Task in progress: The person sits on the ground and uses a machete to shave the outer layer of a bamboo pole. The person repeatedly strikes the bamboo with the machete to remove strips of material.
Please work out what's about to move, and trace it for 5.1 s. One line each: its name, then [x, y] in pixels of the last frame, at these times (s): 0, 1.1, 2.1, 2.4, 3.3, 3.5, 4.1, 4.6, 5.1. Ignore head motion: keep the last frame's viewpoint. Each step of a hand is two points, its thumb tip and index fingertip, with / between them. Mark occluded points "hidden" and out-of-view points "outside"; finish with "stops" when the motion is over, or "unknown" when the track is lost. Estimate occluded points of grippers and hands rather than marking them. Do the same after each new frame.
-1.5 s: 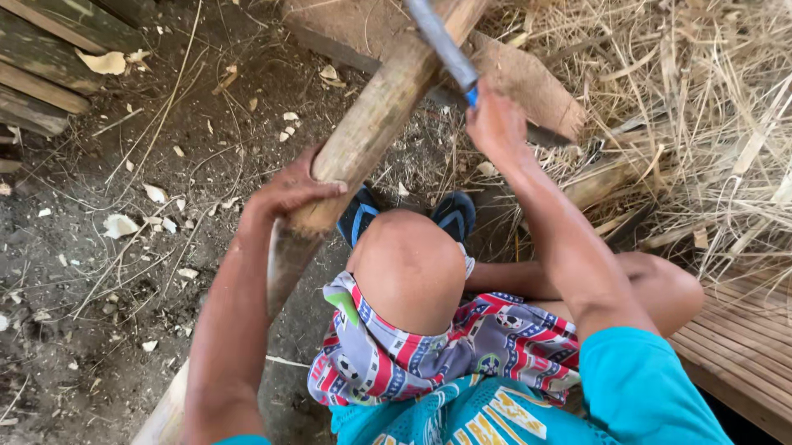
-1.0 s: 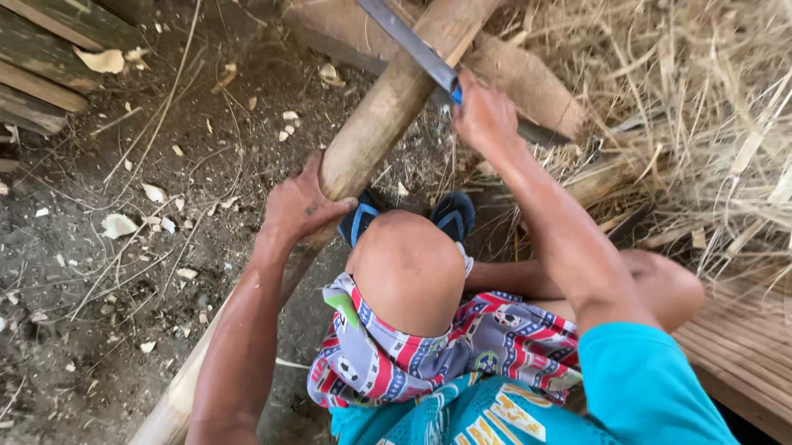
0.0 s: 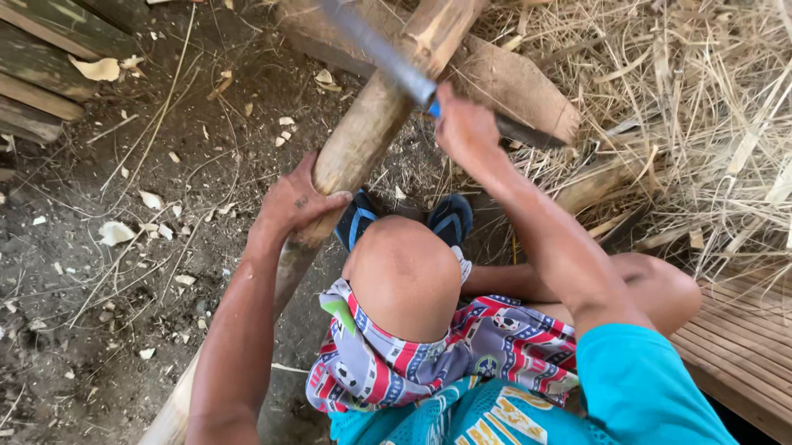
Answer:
machete with blue handle: [385, 56] [476, 32] [348, 107] [395, 58] [409, 56] [339, 141] [480, 21] [383, 53] [461, 15]
long bamboo pole: [316, 215] [314, 221] [316, 221] [313, 223] [303, 224] [302, 227] [296, 227] [299, 227] [269, 217]
left hand: [347, 197]/[314, 147] [339, 196]/[322, 158] [351, 217]/[314, 162] [354, 214]/[315, 158] [340, 221]/[300, 161] [341, 220]/[300, 159] [345, 216]/[302, 158] [350, 216]/[308, 158] [369, 141]/[328, 73]
right hand: [449, 117]/[448, 101] [480, 97]/[492, 78] [434, 147]/[432, 135] [459, 124]/[459, 107] [460, 135]/[467, 121] [429, 143]/[422, 132] [490, 81]/[502, 63] [450, 109]/[444, 92] [500, 81]/[503, 67]

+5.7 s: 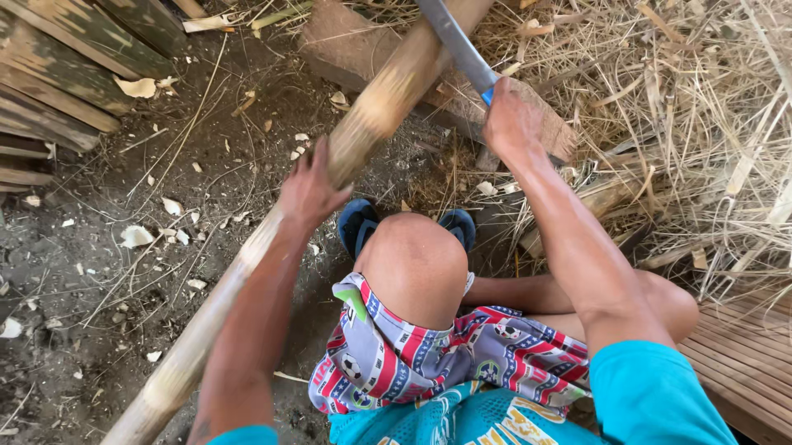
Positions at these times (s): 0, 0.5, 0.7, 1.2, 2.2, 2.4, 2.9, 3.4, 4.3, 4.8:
machete with blue handle: [452, 37] [413, 64] [411, 65] [349, 156] [393, 80] [366, 114] [414, 70] [351, 150] [442, 49] [401, 84]
long bamboo pole: [287, 213] [279, 219] [301, 222] [305, 234] [294, 244] [297, 238] [289, 243] [293, 240] [314, 231] [303, 239]
left hand: [354, 192]/[320, 136] [367, 166]/[338, 103] [368, 193]/[337, 136] [361, 216]/[320, 177] [355, 212]/[317, 177] [357, 212]/[319, 181] [352, 205]/[317, 176] [349, 207]/[314, 171] [350, 215]/[326, 170] [350, 212]/[323, 180]
right hand: [498, 109]/[504, 87] [451, 133]/[468, 111] [447, 131]/[465, 110] [428, 170]/[422, 158] [449, 120]/[453, 113] [439, 152]/[431, 139] [460, 117]/[463, 118] [431, 149]/[425, 142] [478, 112]/[488, 89] [455, 111]/[456, 138]

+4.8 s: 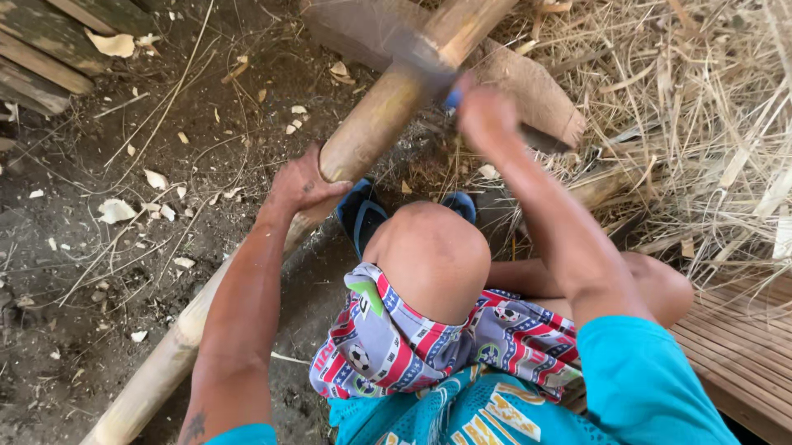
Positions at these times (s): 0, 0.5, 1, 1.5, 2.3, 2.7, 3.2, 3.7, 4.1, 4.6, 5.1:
machete with blue handle: [408, 52] [419, 41] [444, 20] [388, 88] [354, 127] [372, 106] [359, 123] [401, 46] [455, 34] [437, 28] [518, 1]
long bamboo pole: [298, 215] [297, 217] [302, 209] [312, 204] [308, 202] [302, 208] [294, 209] [285, 220] [310, 212] stops
left hand: [349, 189]/[319, 153] [355, 192]/[322, 146] [360, 191]/[327, 147] [361, 191]/[326, 142] [357, 186]/[320, 139] [356, 186]/[318, 145] [352, 184]/[314, 137] [352, 185]/[316, 144] [355, 191]/[319, 144] [359, 192]/[328, 149] [358, 194]/[328, 150]
right hand: [465, 85]/[463, 114] [479, 93]/[477, 82] [490, 84]/[490, 72] [469, 116]/[462, 112] [439, 125]/[437, 121] [458, 120]/[450, 112] [448, 122]/[439, 122] [472, 90]/[468, 102] [498, 108]/[507, 87] [493, 85]/[493, 67] [541, 53]/[550, 32]

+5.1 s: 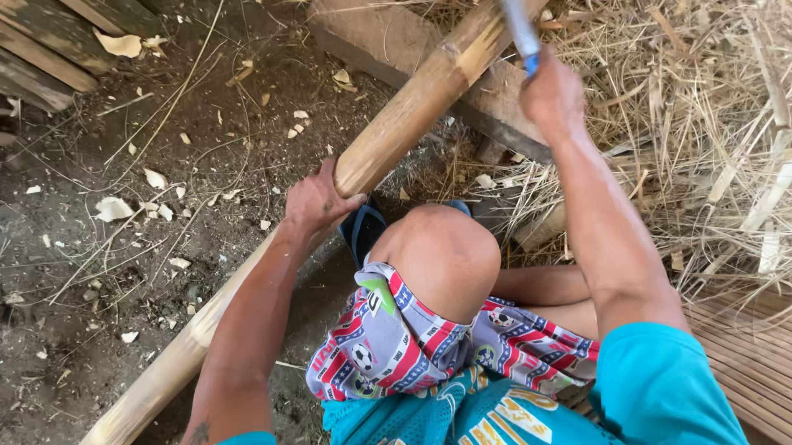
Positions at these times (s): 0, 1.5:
machete with blue handle: [519, 22] [362, 126]
right hand: [540, 71]/[548, 53] [436, 160]/[438, 145]

